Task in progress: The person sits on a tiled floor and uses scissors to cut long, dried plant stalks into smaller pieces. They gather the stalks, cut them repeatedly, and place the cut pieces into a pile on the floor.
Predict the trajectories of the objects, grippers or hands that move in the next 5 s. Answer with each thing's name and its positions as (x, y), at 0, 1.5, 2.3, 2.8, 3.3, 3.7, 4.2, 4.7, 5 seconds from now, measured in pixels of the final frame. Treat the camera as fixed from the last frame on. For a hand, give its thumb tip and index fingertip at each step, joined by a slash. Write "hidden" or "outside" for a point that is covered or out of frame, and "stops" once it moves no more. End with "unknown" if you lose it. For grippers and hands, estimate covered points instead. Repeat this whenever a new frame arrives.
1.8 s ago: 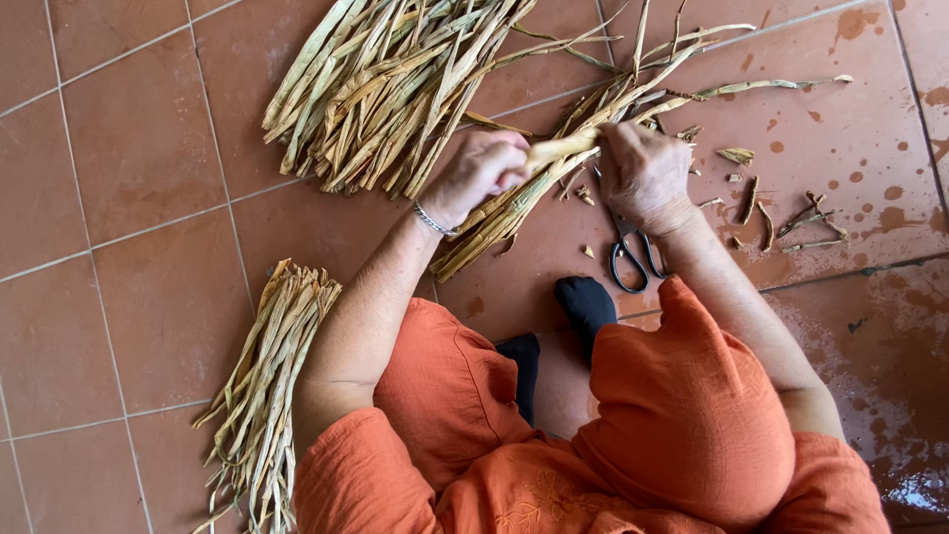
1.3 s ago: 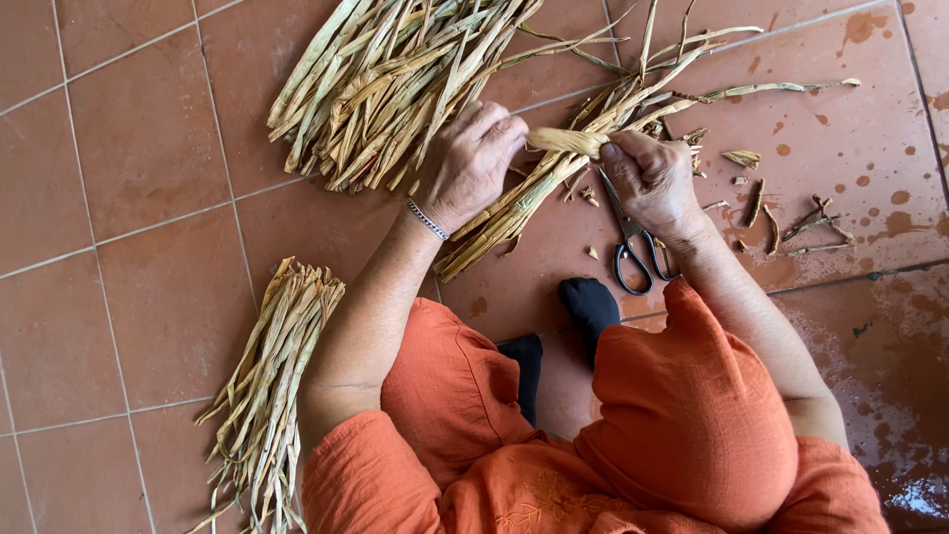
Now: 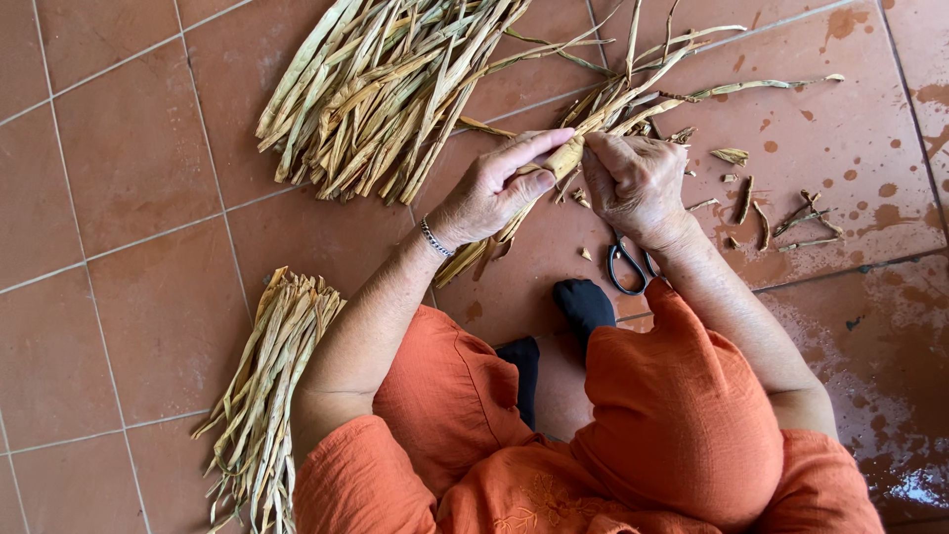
flat dried stalk: (566, 154) (558, 129) (535, 153) (542, 144) (540, 140) (559, 151) (568, 157) (551, 153) (554, 141)
left hand: (554, 179)/(569, 130) (486, 136)/(483, 136) (514, 158)/(531, 109) (513, 134)/(512, 120) (519, 138)/(504, 117) (539, 161)/(539, 165) (565, 174)/(565, 137) (543, 150)/(543, 147) (510, 148)/(517, 121)
right hand: (586, 146)/(588, 146) (647, 113)/(650, 116) (570, 153)/(559, 133) (581, 159)/(576, 153) (572, 158)/(568, 138) (580, 142)/(584, 135) (578, 148)/(579, 142) (567, 153)/(569, 151) (589, 137)/(603, 125)

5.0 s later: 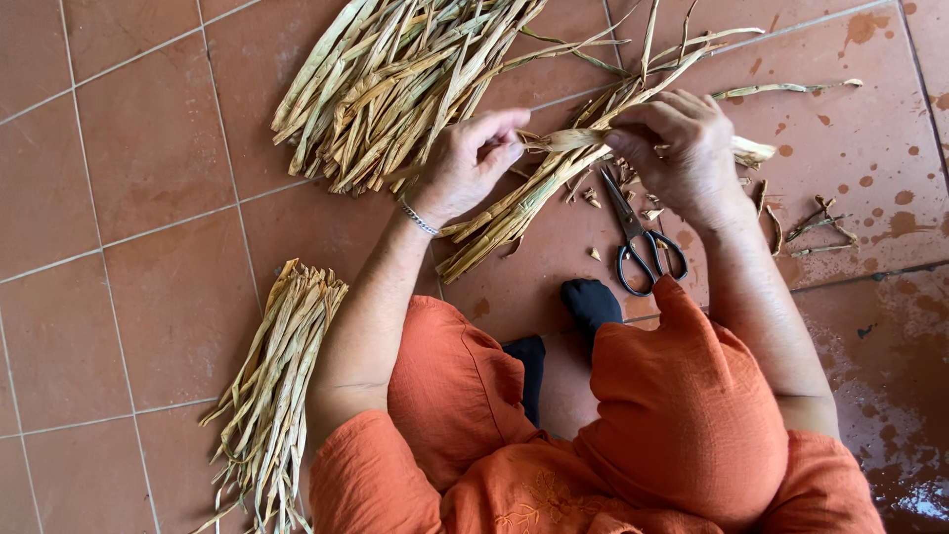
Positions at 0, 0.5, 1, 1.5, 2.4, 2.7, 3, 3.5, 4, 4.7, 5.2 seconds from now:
black scissors: (633, 228) (633, 228) (633, 228) (633, 228) (647, 231) (645, 235) (644, 226) (703, 169) (670, 161) (710, 135) (686, 161)
flat dried stalk: (566, 139) (557, 132) (548, 144) (234, 292) hidden hidden hidden hidden hidden hidden hidden
long dried stalk: hidden hidden hidden hidden (608, 137) (615, 127) (581, 106) (575, 96) (568, 112) (469, 100) (571, 103)
left hand: (521, 146)/(529, 118) (494, 132)/(477, 131) (524, 143)/(524, 142) (259, 267)/(263, 269) (525, 200)/(521, 181) (542, 192)/(531, 184) (498, 166)/(500, 167) (473, 167)/(480, 171) (472, 182)/(483, 184) (427, 170)/(423, 124) (521, 101)/(522, 75)
right hand: (602, 136)/(616, 125) (620, 124)/(642, 133) (591, 139)/(598, 125) (646, 219)/(656, 213) (657, 259)/(667, 240) (654, 264)/(668, 244) (651, 257)/(660, 232) (734, 185)/(676, 186) (706, 155)/(640, 180) (717, 137)/(682, 148) (682, 187)/(668, 161)

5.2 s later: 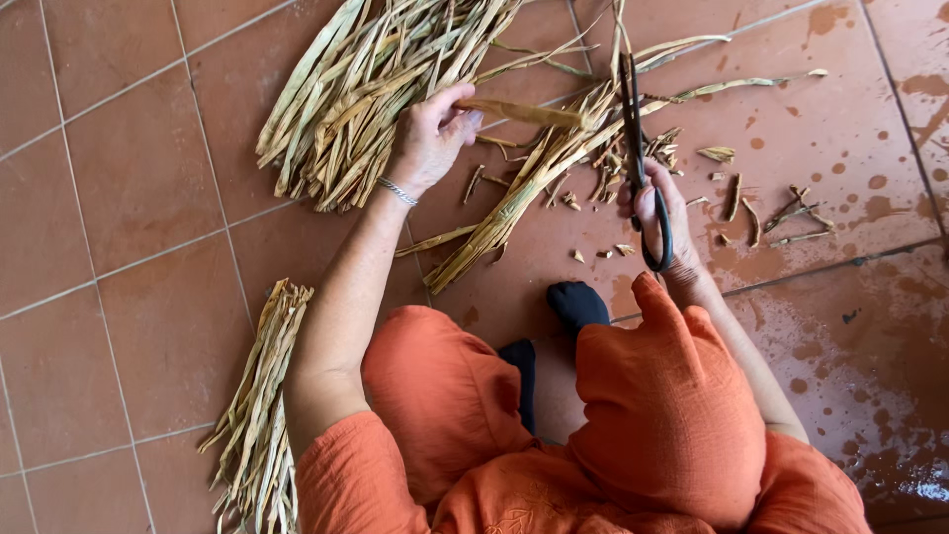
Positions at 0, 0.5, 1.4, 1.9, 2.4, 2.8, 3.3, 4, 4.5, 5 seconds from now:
black scissors: (639, 163) (638, 158) (653, 163) (670, 178) (650, 185) (669, 162) (667, 160) (647, 210) (693, 177) (687, 174)
long dried stalk: (526, 113) (578, 133) (503, 123) (502, 182) (508, 180) (507, 179) (473, 158) (478, 159) (485, 154) (426, 122)
long dried stalk: hidden hidden hidden hidden (567, 114) (587, 110) (573, 97) (569, 105) (576, 102) (558, 142)
left hand: (478, 114)/(477, 88) (553, 178)/(544, 191) (503, 127)/(502, 132) (520, 179)/(511, 175) (528, 180)/(522, 170) (532, 185)/(530, 165) (478, 167)/(485, 156) (482, 166)/(488, 153) (486, 159)/(492, 150) (446, 111)/(452, 111)
right hand: (643, 187)/(631, 162) (648, 183)/(632, 142) (649, 179)/(633, 185) (669, 184)/(651, 205) (661, 191)/(635, 217) (696, 160)/(648, 169) (706, 156)/(641, 162) (682, 211)/(623, 218) (727, 169)/(669, 180) (689, 184)/(661, 177)

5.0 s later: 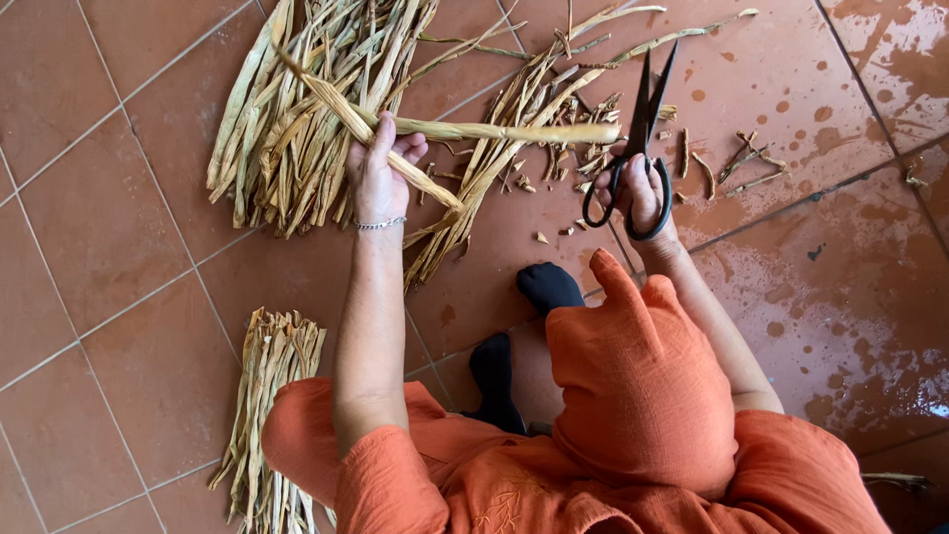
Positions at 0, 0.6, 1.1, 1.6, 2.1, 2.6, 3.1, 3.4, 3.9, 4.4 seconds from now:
black scissors: (638, 145) (651, 120) (594, 157) (563, 171) (563, 175) (570, 177) (586, 197) (587, 212) (631, 189) (598, 192)
long dried stalk: (363, 133) (481, 173) (511, 185) (503, 158) (503, 154) (501, 161) hidden hidden hidden hidden
long dried stalk: (504, 132) (560, 165) (531, 162) hidden hidden hidden hidden hidden hidden hidden
bunch of dried stalks: (486, 163) (486, 163) (486, 163) (486, 163) (486, 163) (486, 163) (474, 171) (480, 177) (459, 176) (453, 184)
left hand: (384, 118)/(391, 117) (492, 169)/(477, 178) (532, 170)/(527, 152) (531, 157)/(526, 147) (527, 152)/(525, 145) (524, 164)/(523, 160) (473, 204)/(452, 191) (471, 208)/(467, 204) (419, 205)/(419, 204) (486, 164)/(479, 160)
right hand: (641, 156)/(614, 152) (606, 151)/(624, 118) (577, 182)/(576, 152) (569, 203)/(562, 183) (576, 196)/(553, 192) (577, 198)/(568, 209) (575, 227)/(604, 197) (591, 247)/(603, 211) (620, 205)/(629, 195) (606, 203)/(592, 215)

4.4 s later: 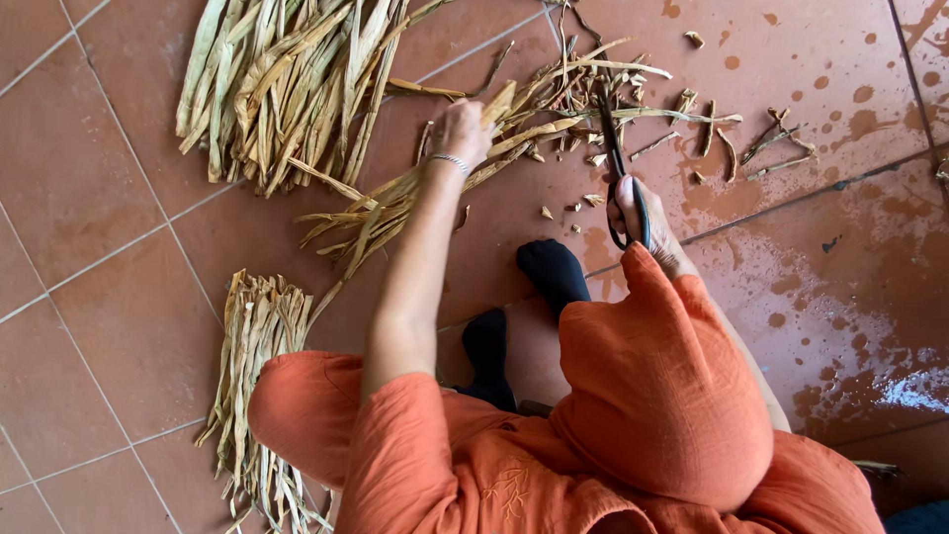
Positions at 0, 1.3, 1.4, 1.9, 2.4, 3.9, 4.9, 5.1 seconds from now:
black scissors: (615, 163) (631, 155) (622, 161) (625, 149) (612, 149) (672, 182) (609, 210) (608, 204)
bunch of dried stalks: (452, 166) (469, 158) (469, 157) (477, 155) (461, 173) (470, 173) (463, 180) (462, 180)
left hand: (491, 126)/(483, 120) (520, 142)/(514, 133) (524, 128)/(519, 114) (539, 111)/(536, 97) (527, 116)/(524, 105) (546, 151)/(537, 157) (525, 157)/(514, 153) (527, 154)/(516, 144)
right hand: (623, 178)/(606, 188) (629, 176)/(622, 176) (627, 179)/(625, 168) (633, 175)/(627, 167) (634, 161)/(604, 167) (674, 202)/(657, 197) (615, 225)/(615, 222) (608, 222)/(613, 204)

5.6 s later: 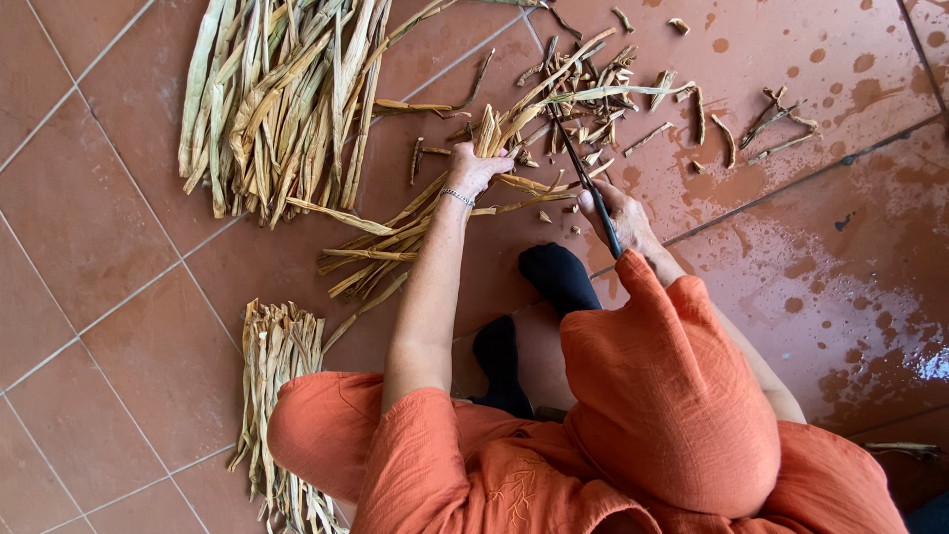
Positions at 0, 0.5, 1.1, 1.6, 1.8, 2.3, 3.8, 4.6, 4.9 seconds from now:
black scissors: (583, 178) (643, 185) (682, 141) (625, 141) (624, 130) (611, 124) (567, 189) (610, 144) (624, 148)
bunch of dried stalks: (445, 190) (457, 178) (456, 183) (456, 187) (455, 189) (458, 190) (387, 216) (257, 226) (368, 188)
left hand: (511, 164)/(502, 152) (509, 140)/(504, 140) (517, 172)/(510, 166) (497, 133)/(486, 123) (500, 133)/(491, 128) (504, 150)/(494, 142) (357, 214)/(336, 254) (196, 172)/(172, 180) (414, 147)/(415, 118)
right hand: (581, 195)/(588, 183) (669, 192)/(627, 195) (689, 143)/(656, 157) (639, 141)/(624, 180) (643, 127)/(618, 155) (624, 111)/(605, 143) (573, 226)/(582, 194) (601, 182)/(620, 153) (613, 184)/(632, 155)

